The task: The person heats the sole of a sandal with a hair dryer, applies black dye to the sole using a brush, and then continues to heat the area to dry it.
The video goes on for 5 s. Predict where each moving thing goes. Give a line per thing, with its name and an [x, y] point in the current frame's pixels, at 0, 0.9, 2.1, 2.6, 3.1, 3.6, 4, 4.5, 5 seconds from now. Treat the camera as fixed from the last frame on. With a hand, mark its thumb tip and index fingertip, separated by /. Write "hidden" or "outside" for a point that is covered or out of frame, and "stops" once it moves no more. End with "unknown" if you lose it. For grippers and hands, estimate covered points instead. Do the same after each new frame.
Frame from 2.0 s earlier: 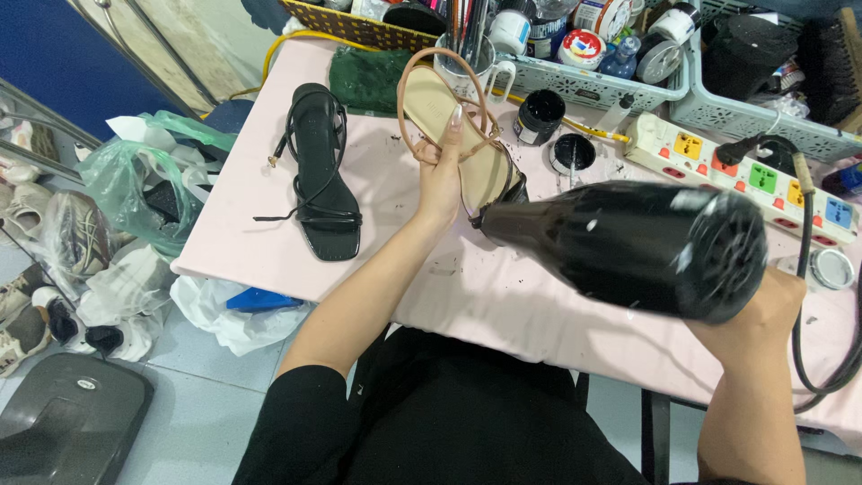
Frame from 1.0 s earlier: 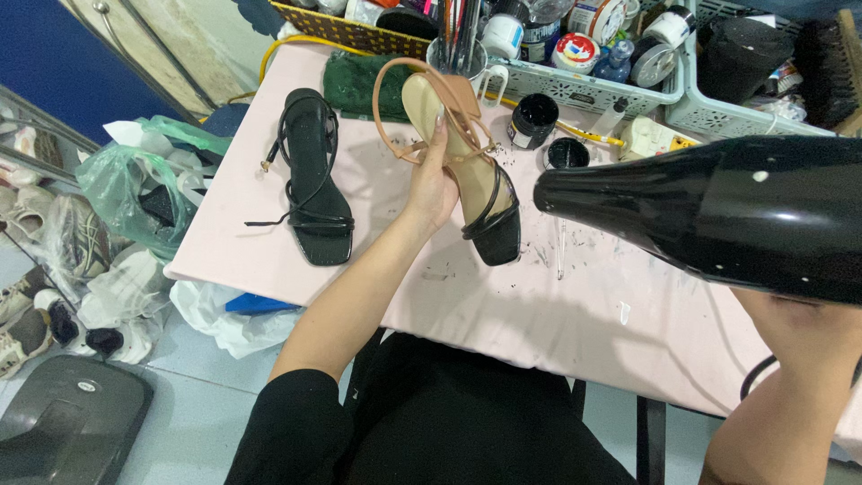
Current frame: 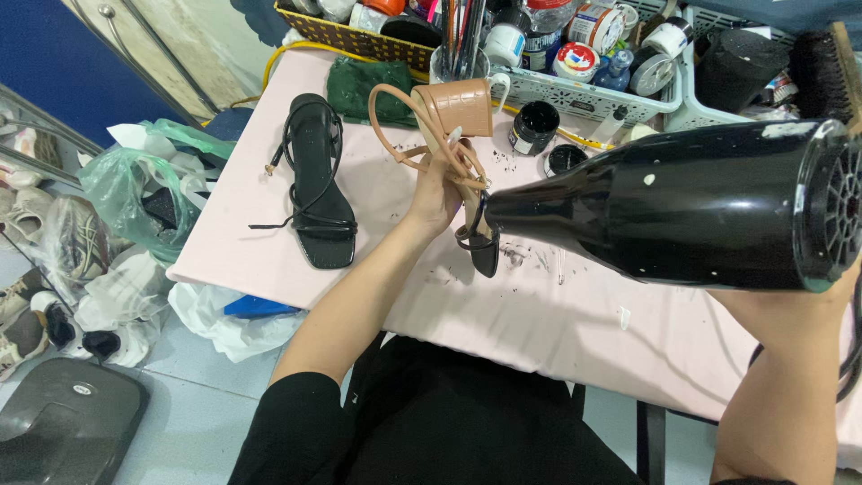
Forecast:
tan block-heel sandal with black toe: [461, 170] [458, 168] [451, 160] [447, 159] [455, 164] [443, 165] [444, 177] [432, 182] [430, 184]
black hair dryer: [694, 209] [703, 246] [670, 260] [659, 283] [721, 214] [707, 228] stops
left hand: [444, 147]/[462, 144] [434, 139]/[461, 135] [439, 132]/[451, 122] [429, 130]/[438, 127] [426, 135]/[444, 129] [421, 131]/[450, 146] [408, 136]/[443, 136] [423, 137]/[435, 144] [420, 136]/[441, 144]
right hand: [675, 251]/[741, 193] [688, 248]/[742, 200] [661, 280]/[706, 260] [662, 290]/[709, 269] [692, 273]/[718, 271] [691, 275]/[721, 280] [666, 278]/[697, 258] [488, 266]/[495, 224] [462, 262]/[466, 246]

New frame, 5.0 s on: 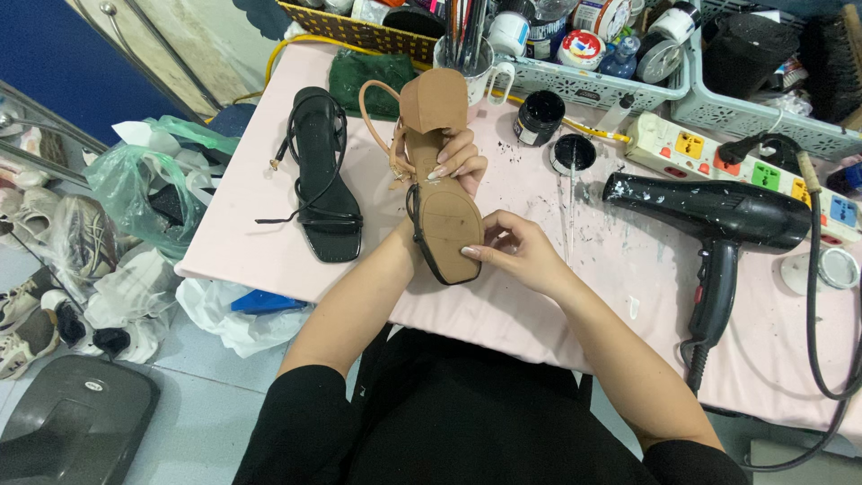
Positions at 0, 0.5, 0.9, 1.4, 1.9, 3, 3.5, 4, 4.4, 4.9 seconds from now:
tan block-heel sandal with black toe: [435, 175] [431, 174] [417, 163] [435, 131] [463, 137] [497, 148] [468, 127] [451, 123] [458, 134] [459, 141]
thin paintbrush: [570, 216] [570, 216] [570, 216] [570, 216] [570, 216] [570, 216] [608, 194] [718, 187] [726, 157] [660, 139]
left hand: [424, 126]/[446, 134] [410, 128]/[430, 131] [385, 136]/[412, 127] [393, 128]/[427, 112] [446, 120]/[441, 104] [479, 136]/[484, 122] [467, 121]/[464, 93] [447, 115]/[438, 90] [443, 119]/[439, 103] [440, 126]/[453, 114]
right hand: [469, 254]/[473, 237] [477, 251]/[488, 187] [456, 281]/[447, 227] [512, 215]/[516, 183] [536, 190]/[525, 182] [596, 179]/[582, 160] [575, 209]/[602, 198] [657, 165]/[645, 138] [656, 151]/[643, 146] [610, 141]/[620, 139]

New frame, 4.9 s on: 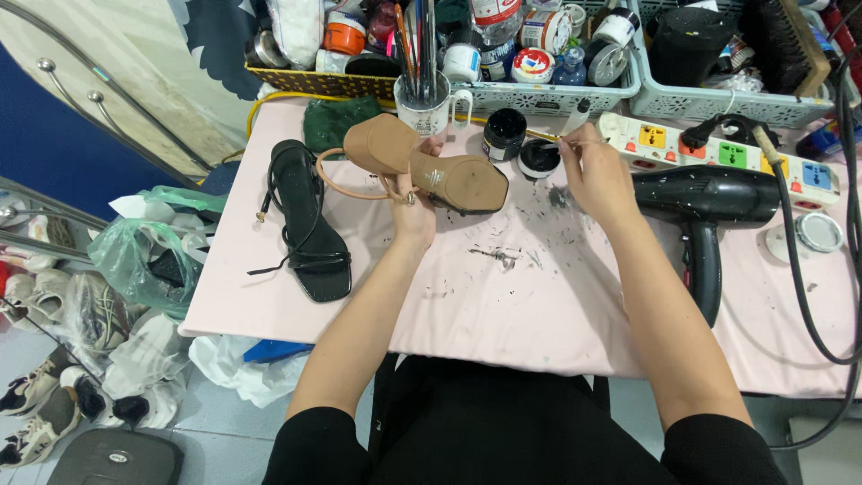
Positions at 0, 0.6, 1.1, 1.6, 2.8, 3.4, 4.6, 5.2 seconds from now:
thin paintbrush: [576, 150] [590, 161] [639, 156] [595, 231] [612, 254] [605, 242] [567, 285] [576, 287]
left hand: [404, 158]/[415, 145] [409, 160]/[420, 149] [405, 155]/[422, 145] [391, 153]/[396, 147] [376, 154]/[400, 144] stops
right hand: [563, 148]/[572, 144] [568, 161]/[575, 158] [609, 150]/[613, 152] [573, 214]/[580, 217] [592, 217]/[602, 218] [586, 214]/[596, 223] [530, 250]/[545, 261] [536, 244]/[549, 256]

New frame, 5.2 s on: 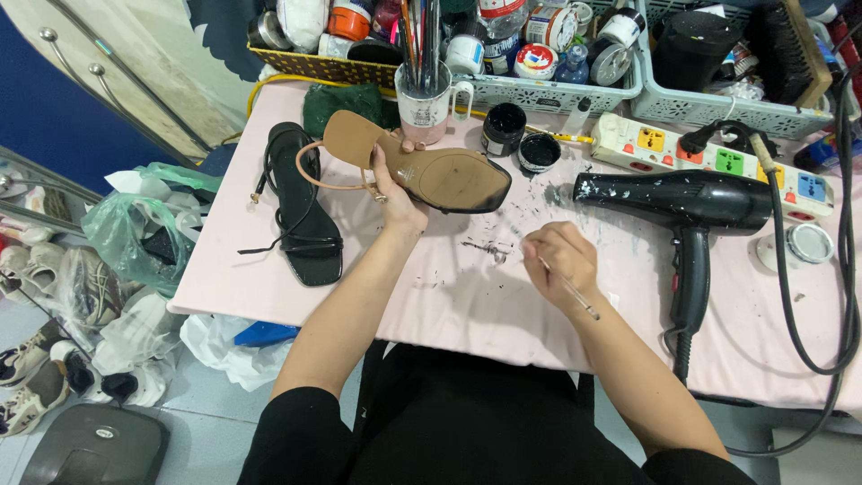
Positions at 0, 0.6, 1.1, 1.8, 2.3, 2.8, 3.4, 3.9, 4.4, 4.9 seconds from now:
thin paintbrush: [550, 269] [546, 273] [557, 269] [552, 264] [574, 186] [590, 189] [596, 196] [592, 231] [583, 236] [583, 236]
shallow jar lid of black dye: [539, 152] [539, 152] [539, 152] [539, 152] [539, 152] [531, 189] [524, 193] stops
right hand: [527, 239]/[539, 251] [521, 244]/[532, 254] [525, 231]/[541, 247] [523, 240]/[539, 252] [559, 179]/[572, 184] [576, 183]/[588, 188] [577, 188]/[585, 194] [577, 215]/[585, 222] [565, 219]/[576, 227] [566, 220]/[575, 228]

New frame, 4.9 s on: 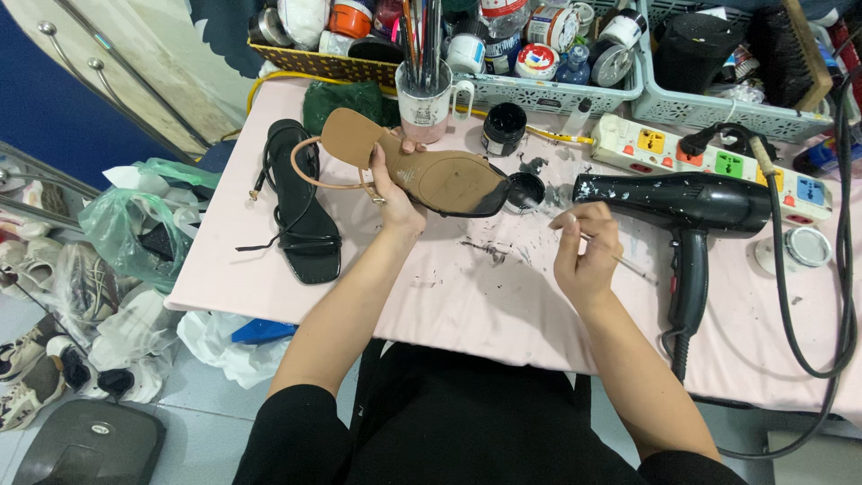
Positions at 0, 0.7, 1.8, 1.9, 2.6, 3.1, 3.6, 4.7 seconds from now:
thin paintbrush: [583, 236] [566, 259] [612, 262] [595, 243] [579, 250] [570, 246] [579, 250] [568, 246]
right hand: [566, 220]/[576, 228] [548, 230]/[560, 240] [585, 231]/[589, 239] [583, 230]/[587, 236] [562, 235]/[566, 241] [560, 228]/[567, 235] [559, 228]/[570, 235] [546, 228]/[556, 230]

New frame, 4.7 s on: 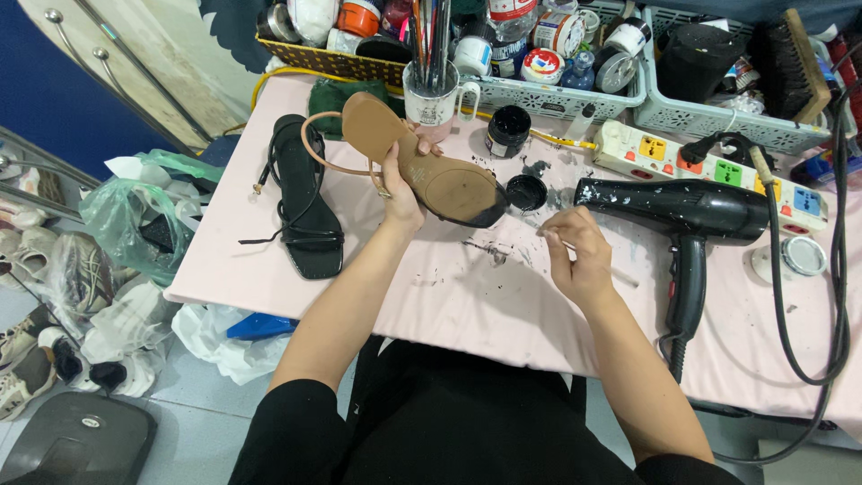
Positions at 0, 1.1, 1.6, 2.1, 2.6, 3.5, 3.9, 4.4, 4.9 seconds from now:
thin paintbrush: [568, 247] [565, 252] [566, 247] [556, 253] [554, 256] [564, 248] [563, 247] [569, 247] [592, 250]
left hand: [396, 141]/[412, 131] [398, 143]/[416, 132] [398, 143]/[416, 134] [394, 138]/[414, 129] [388, 139]/[411, 132] [384, 138]/[405, 129] [382, 138]/[404, 129] [376, 137]/[400, 129] [367, 136]/[391, 126]
right hand: [547, 228]/[557, 231] [545, 232]/[555, 237] [546, 227]/[553, 233] [536, 235]/[546, 243] [538, 236]/[547, 244] [552, 231]/[560, 237] [550, 228]/[560, 236] [556, 228]/[567, 236] [575, 228]/[578, 236]

